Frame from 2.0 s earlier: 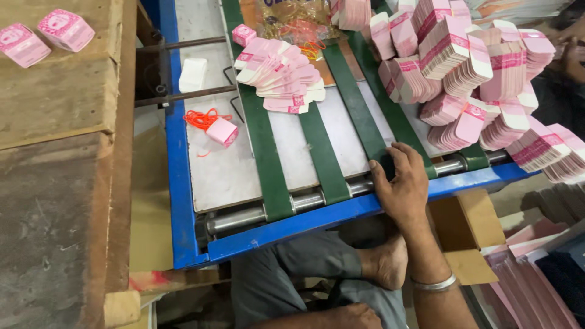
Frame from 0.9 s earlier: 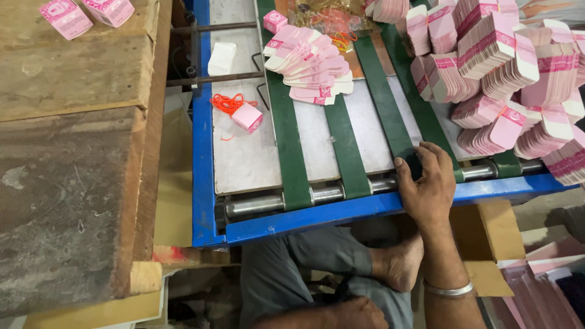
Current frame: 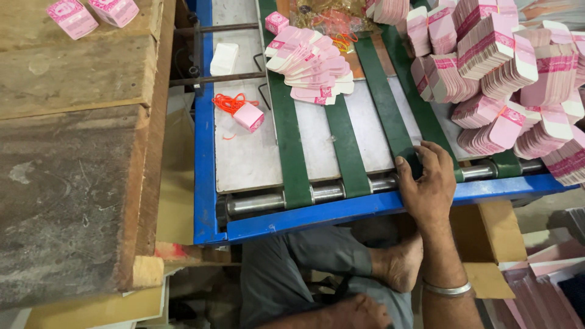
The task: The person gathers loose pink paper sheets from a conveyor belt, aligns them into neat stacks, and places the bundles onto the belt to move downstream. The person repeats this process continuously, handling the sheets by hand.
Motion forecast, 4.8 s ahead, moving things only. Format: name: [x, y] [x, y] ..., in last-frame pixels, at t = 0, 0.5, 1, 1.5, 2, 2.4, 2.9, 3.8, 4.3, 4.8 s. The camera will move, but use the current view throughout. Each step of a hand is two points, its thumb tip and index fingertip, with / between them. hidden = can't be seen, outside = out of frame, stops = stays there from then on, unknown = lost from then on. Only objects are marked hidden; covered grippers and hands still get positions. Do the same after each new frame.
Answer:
bunch of pink paper sheets: [309, 61] [309, 61] [310, 64] [314, 61] [314, 60] [315, 59] [313, 59] [313, 59] [313, 60] [323, 65]
left hand: outside/[380, 319] [369, 314]/[373, 282] [311, 110]/[297, 71] [312, 97]/[299, 42] [313, 91]/[298, 48] [313, 88]/[297, 52] [302, 92]/[284, 43] [302, 53]/[277, 47] [298, 41]/[287, 32] [313, 63]/[300, 49]

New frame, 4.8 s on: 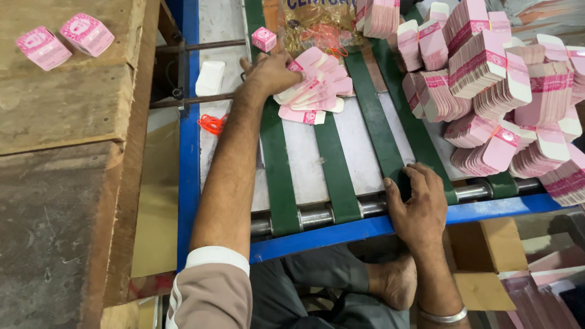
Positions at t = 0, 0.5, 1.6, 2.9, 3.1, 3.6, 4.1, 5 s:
bunch of pink paper sheets: [314, 80] [317, 80] [349, 110] [352, 118] [354, 116] [370, 126] [335, 165] [293, 191]
left hand: [303, 79]/[290, 63] [313, 80]/[297, 55] [347, 116]/[347, 92] [358, 125]/[351, 97] [363, 126]/[352, 98] [371, 145]/[367, 106] [319, 192]/[322, 147] [281, 216]/[260, 159]

